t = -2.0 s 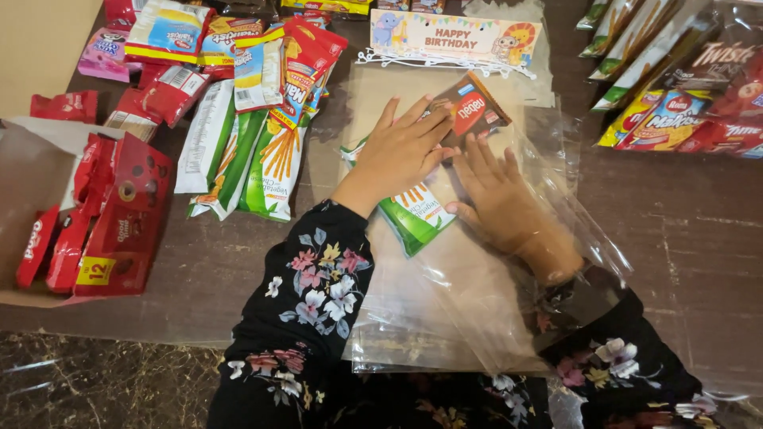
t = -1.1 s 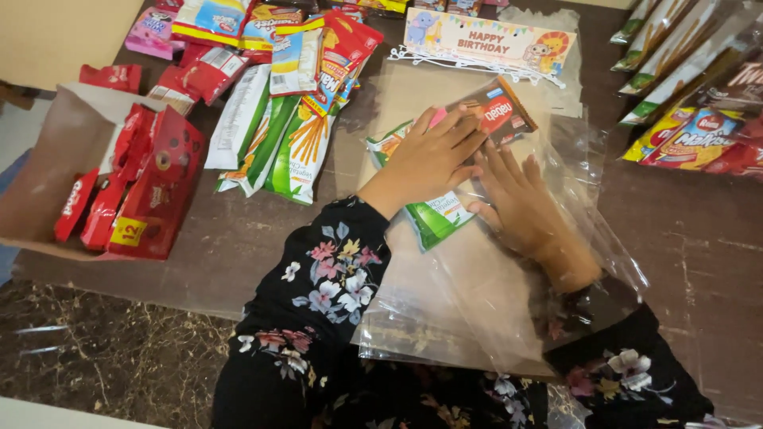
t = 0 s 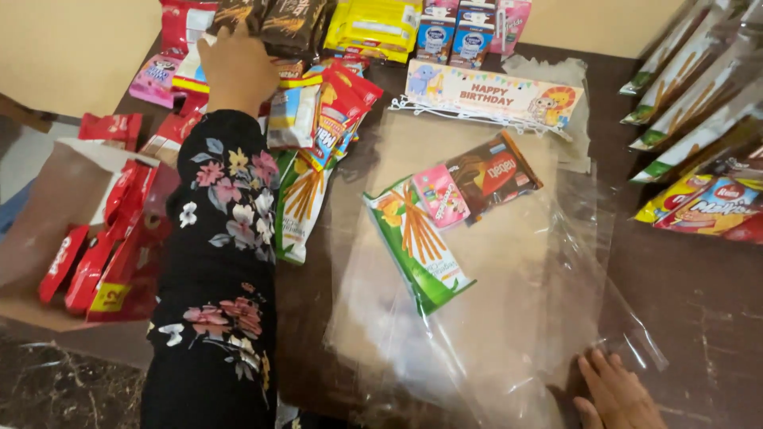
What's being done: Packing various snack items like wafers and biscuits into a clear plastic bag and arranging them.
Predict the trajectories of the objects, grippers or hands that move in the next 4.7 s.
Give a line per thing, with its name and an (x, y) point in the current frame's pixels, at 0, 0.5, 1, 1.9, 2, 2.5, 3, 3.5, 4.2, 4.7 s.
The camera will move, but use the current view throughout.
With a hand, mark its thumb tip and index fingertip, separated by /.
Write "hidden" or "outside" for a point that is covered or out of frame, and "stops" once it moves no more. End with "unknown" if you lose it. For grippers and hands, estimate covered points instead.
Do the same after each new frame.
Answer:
brown Twister Thins packet: (292, 21) (294, 21) (300, 13) (465, 277) (459, 263) (497, 211) (484, 227) (483, 212) (440, 201) (439, 208)
left hand: (268, 61)/(258, 47) (267, 44)/(260, 31) outside/(263, 4) (457, 229)/(444, 216) (445, 223)/(431, 212) (499, 252)/(485, 187) (473, 225)/(461, 162) (484, 232)/(474, 196) (382, 188)/(440, 169) (384, 183)/(466, 180)
right hand: (578, 400)/(583, 357) (579, 400)/(586, 360) (594, 395)/(593, 372) (423, 335)/(472, 218) (424, 325)/(467, 226) (468, 270)/(520, 224) (471, 275)/(485, 227) (433, 304)/(488, 219) (470, 259)/(479, 225) (479, 255)/(481, 254)

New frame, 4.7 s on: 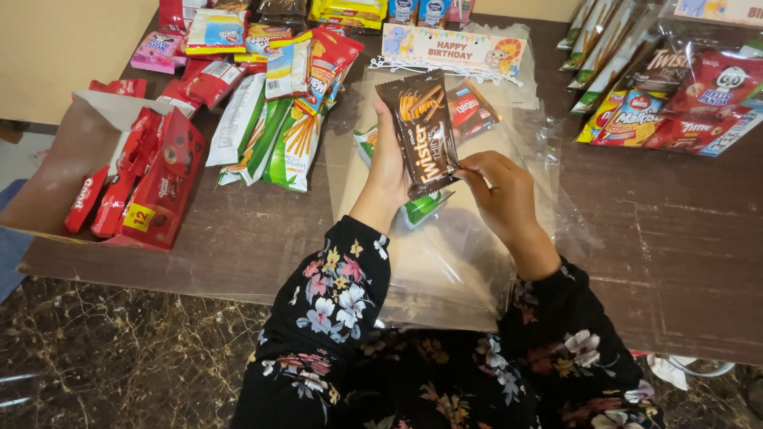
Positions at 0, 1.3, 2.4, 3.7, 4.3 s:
brown Twister Thins packet: (422, 132) (455, 178) (487, 154) (484, 163) (468, 130)
left hand: (377, 99)/(442, 101) (452, 134)/(486, 163) (444, 122)/(470, 110) (460, 129)/(468, 120) (424, 111)/(434, 100)
right hand: (459, 168)/(460, 166) (498, 161)/(506, 135) (556, 127)/(526, 116) (548, 131)/(519, 146) (493, 160)/(524, 103)

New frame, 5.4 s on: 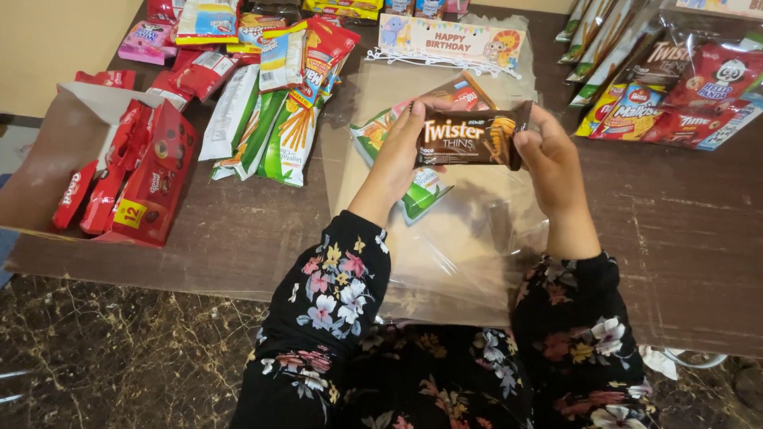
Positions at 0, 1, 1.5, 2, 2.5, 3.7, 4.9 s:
brown Twister Thins packet: (469, 137) (474, 152) (462, 131) (460, 118) (454, 141) (609, 282) (535, 237)
left hand: (417, 100)/(447, 103) (428, 105)/(455, 111) (403, 98)/(426, 102) (404, 101)/(419, 99) (423, 102)/(444, 102) (516, 257)/(531, 228) (534, 246)/(547, 227)
right hand: (514, 132)/(516, 98) (532, 124)/(515, 128) (485, 160)/(491, 128) (497, 138)/(515, 123) (514, 131)/(538, 101) (623, 293)/(643, 260) (532, 274)/(535, 250)

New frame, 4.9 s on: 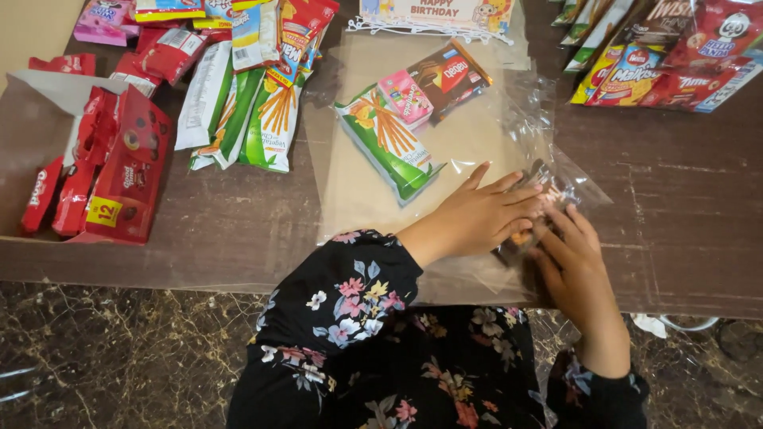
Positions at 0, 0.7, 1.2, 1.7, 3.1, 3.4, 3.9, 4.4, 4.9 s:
brown Twister Thins packet: (533, 212) (490, 158) (462, 127) (454, 121) (485, 122) (497, 119) stops
left hand: (532, 222)/(545, 201) (544, 227)/(559, 201) (545, 218)/(564, 195) (551, 235)/(571, 202) (441, 134)/(443, 103) (446, 137)/(442, 102) (448, 139)/(442, 101) (450, 143)/(442, 101) (455, 151)/(442, 102)
right hand: (531, 250)/(533, 226) (487, 227)/(488, 199) (475, 208)/(478, 177) (457, 183)/(466, 149) (451, 163)/(459, 121) (448, 168)/(460, 122) (447, 178)/(461, 124) stops

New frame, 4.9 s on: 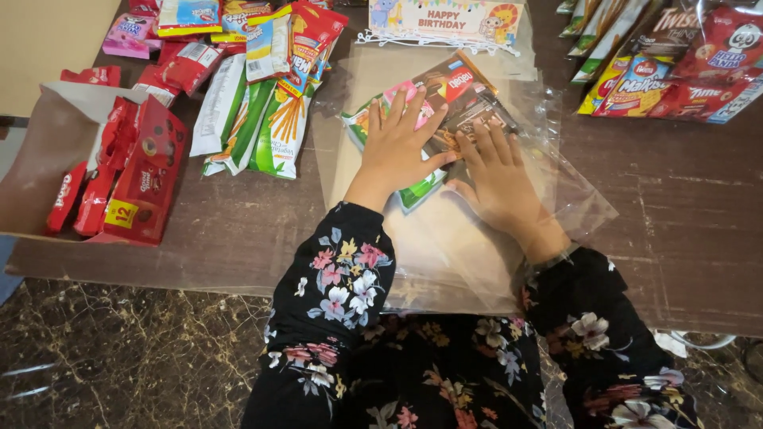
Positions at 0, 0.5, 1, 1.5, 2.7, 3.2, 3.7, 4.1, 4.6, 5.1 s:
brown Twister Thins packet: (472, 126) (438, 138) stops
red and blue Malkist cracker packet: (268, 44) (268, 44) (267, 47) (383, 71) (459, 149) (455, 145) (621, 176) (642, 225) (622, 261) (538, 230)
left hand: (457, 158)/(446, 111) (295, 82)/(288, 58) (283, 85)/(283, 71) (344, 78)/(333, 69) (453, 133)/(446, 114) (430, 112)/(433, 121) (505, 230)/(533, 185) (501, 250)/(521, 226) (515, 230)/(532, 217) (525, 222)/(539, 210)
right hand: (446, 187)/(460, 135) (452, 185)/(470, 134) (453, 194)/(468, 137) (481, 241)/(500, 186) (464, 151)/(468, 136) (455, 155)/(462, 136) (635, 189)/(657, 183) (669, 240)/(699, 237) (694, 260)/(657, 250) (561, 243)/(565, 209)

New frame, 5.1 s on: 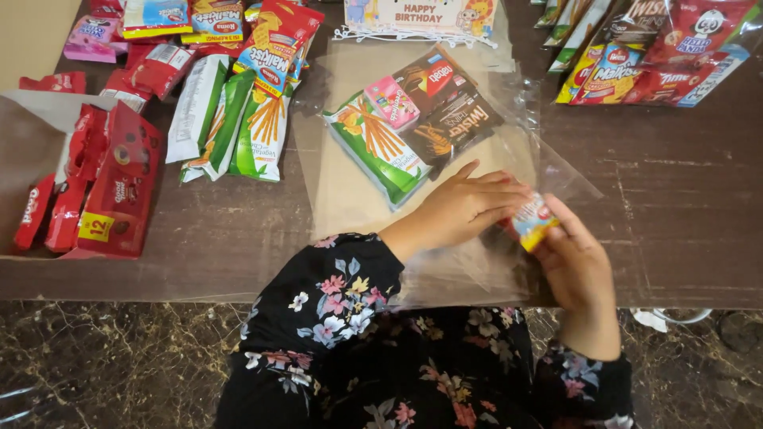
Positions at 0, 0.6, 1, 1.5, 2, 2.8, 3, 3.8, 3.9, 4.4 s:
red and blue Malkist cracker packet: (528, 219) (481, 129) (475, 123) (450, 91) (437, 80) (432, 76) stops
left hand: (515, 213)/(528, 200) (528, 210)/(543, 193) (527, 213)/(544, 196) (524, 216)/(542, 198) (528, 216)/(544, 200) (387, 112)/(375, 80) (390, 116)/(380, 86) (389, 115)/(388, 88) stops
right hand: (550, 231)/(553, 198) (510, 165)/(512, 138) (494, 162)/(504, 129) (429, 165)/(456, 110) (429, 130)/(440, 87) (422, 130)/(429, 91) (425, 130)/(427, 92) (419, 142)/(433, 90) (417, 133)/(428, 88) (415, 125)/(418, 86)

